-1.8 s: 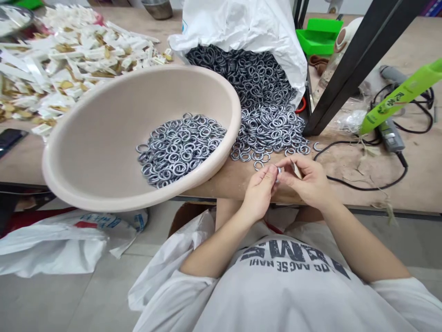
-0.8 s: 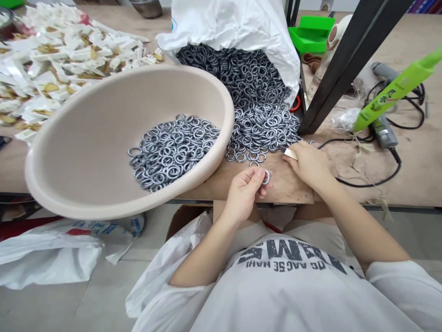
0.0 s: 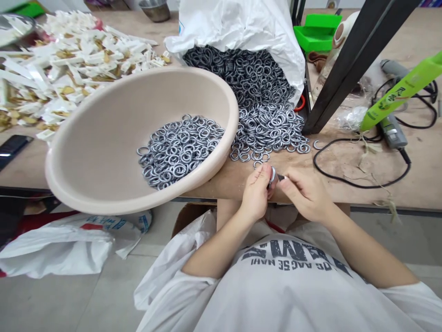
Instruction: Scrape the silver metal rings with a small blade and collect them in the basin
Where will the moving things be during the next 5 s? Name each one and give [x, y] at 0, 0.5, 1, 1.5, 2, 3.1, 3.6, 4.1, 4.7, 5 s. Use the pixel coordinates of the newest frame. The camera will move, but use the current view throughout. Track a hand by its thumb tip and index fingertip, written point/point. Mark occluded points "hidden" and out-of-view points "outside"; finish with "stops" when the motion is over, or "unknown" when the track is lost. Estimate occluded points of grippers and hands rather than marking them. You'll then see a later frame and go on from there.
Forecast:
small blade with white handle: [283, 179] [302, 152] [298, 152] [293, 163] [282, 173] [298, 169] [280, 181] [287, 155] [286, 166] [293, 173]
handful of silver rings: [272, 176] [270, 181] [264, 180] [275, 181] [273, 181] [277, 178] [272, 181] [266, 192] [262, 181] [281, 179]
left hand: [271, 162]/[272, 181] [273, 168]/[273, 186] [266, 161]/[269, 166] [276, 164]/[276, 182] [277, 169]/[274, 186] [279, 165]/[279, 178] [268, 161]/[271, 182] [264, 169]/[265, 192] [271, 171]/[273, 179] [279, 168]/[280, 184]
right hand: [281, 180]/[290, 191] [291, 154]/[297, 156] [283, 154]/[289, 163] [283, 168]/[279, 170] [282, 170]/[287, 180] [283, 171]/[280, 166] [277, 185]/[286, 193] [280, 161]/[284, 169] [275, 168]/[281, 177] [283, 175]/[282, 170]

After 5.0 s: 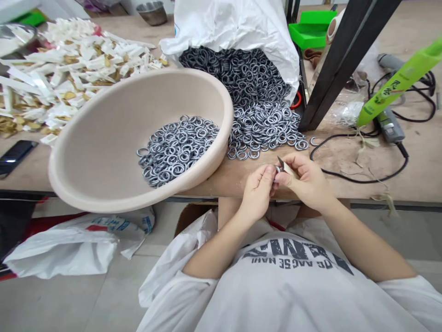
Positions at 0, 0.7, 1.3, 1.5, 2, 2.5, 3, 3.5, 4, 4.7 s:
small blade with white handle: [287, 169] [288, 160] [298, 149] [305, 148] [306, 146] [290, 166] [292, 170] [277, 178] [276, 181] [286, 172]
handful of silver rings: [276, 175] [277, 183] [253, 180] [253, 182] [258, 179] [270, 168] [272, 176] [268, 179] [270, 178] [271, 187]
left hand: [273, 164]/[275, 181] [277, 168]/[275, 185] [254, 160]/[260, 164] [256, 157]/[257, 166] [263, 156]/[265, 168] [272, 159]/[277, 168] [272, 165]/[275, 179] [268, 161]/[269, 178] [269, 159]/[268, 177] [275, 169]/[275, 185]
right hand: [277, 171]/[277, 167] [288, 164]/[292, 173] [294, 153]/[298, 149] [297, 151]/[301, 146] [295, 152]/[298, 149] [276, 167]/[281, 160] [281, 171]/[281, 165] [276, 181]/[285, 191] [272, 188]/[284, 195] [272, 172]/[276, 173]

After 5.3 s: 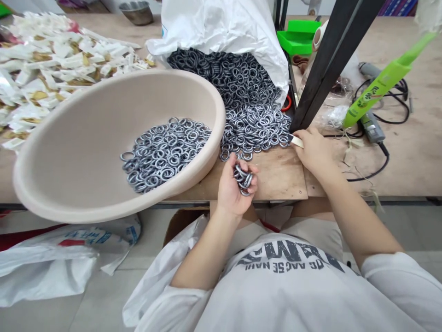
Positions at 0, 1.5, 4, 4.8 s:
small blade with white handle: [296, 141] [284, 157] [269, 136] hidden
beige plastic basin: [120, 146] [120, 146] [120, 146] [66, 152]
handful of silver rings: [242, 178] [265, 182] [137, 110] hidden
left hand: [238, 156]/[244, 169] [265, 162]/[268, 179] [164, 124]/[147, 123] [133, 176]/[132, 182]
right hand: [297, 142]/[297, 137] [276, 164]/[280, 174] [256, 136]/[263, 142] [210, 135]/[203, 130]

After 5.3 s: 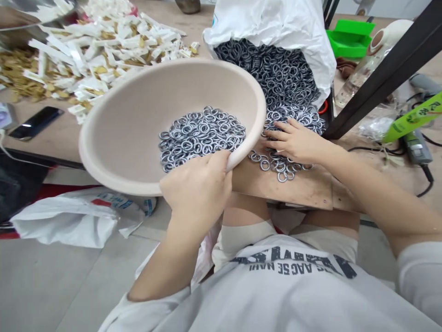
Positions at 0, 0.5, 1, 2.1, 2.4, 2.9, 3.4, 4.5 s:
small blade with white handle: hidden [325, 159] [322, 165] [302, 184] [312, 163] [276, 177] [309, 181] [321, 169]
beige plastic basin: [173, 127] [184, 124] stops
handful of silver rings: hidden hidden hidden [293, 180] [296, 198] [250, 192] [291, 182] [296, 192]
left hand: [218, 165]/[222, 158] [283, 173]/[271, 152] [270, 165]/[276, 159] [291, 166]/[288, 184] [293, 181]/[291, 202] [249, 177]/[253, 176] [292, 176]/[293, 187] [296, 176]/[289, 194]
right hand: [278, 152]/[263, 145] [322, 162]/[312, 144] [313, 165]/[313, 164] [299, 191]/[302, 196] [308, 165]/[310, 179] [274, 181]/[276, 173] [296, 178]/[299, 178] [318, 168]/[315, 182]

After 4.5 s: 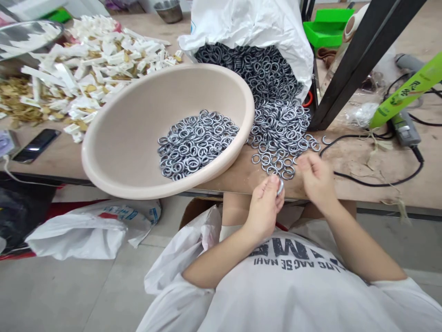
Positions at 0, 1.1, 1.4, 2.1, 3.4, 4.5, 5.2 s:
small blade with white handle: [304, 161] [294, 167] [289, 170] [297, 151] [301, 144] [287, 157] [307, 145]
handful of silver rings: [280, 186] [277, 174] [284, 168] [268, 157] [281, 145] [282, 153] [262, 159]
left hand: [277, 170]/[274, 189] [274, 162]/[276, 180] [282, 150]/[280, 171] [270, 147]/[274, 158] [289, 140]/[283, 149] [281, 137]/[278, 162] [266, 136]/[270, 147]
right hand: [300, 160]/[301, 174] [284, 169]/[281, 168] [288, 176]/[296, 184] [294, 151]/[293, 150] [290, 141]/[291, 141] [286, 161]/[298, 171] [301, 145]/[302, 139]

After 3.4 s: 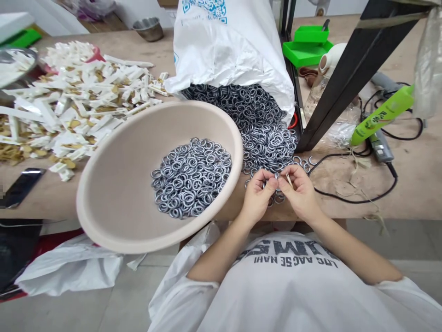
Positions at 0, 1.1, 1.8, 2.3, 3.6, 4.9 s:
small blade with white handle: [289, 180] [278, 193] [296, 168] [286, 175] [279, 188] [286, 173]
handful of silver rings: [271, 180] [273, 190] [255, 194] [268, 181] [268, 194] [273, 192]
left hand: [278, 179]/[273, 182] [270, 178]/[270, 196] [256, 174]/[262, 181] [275, 177]/[276, 173] [266, 184]/[267, 198] [272, 182]/[272, 197]
right hand: [279, 179]/[280, 175] [277, 199]/[288, 206] [291, 169]/[291, 162] [275, 180]/[285, 184] [268, 195]/[270, 188] [278, 178]/[276, 184]

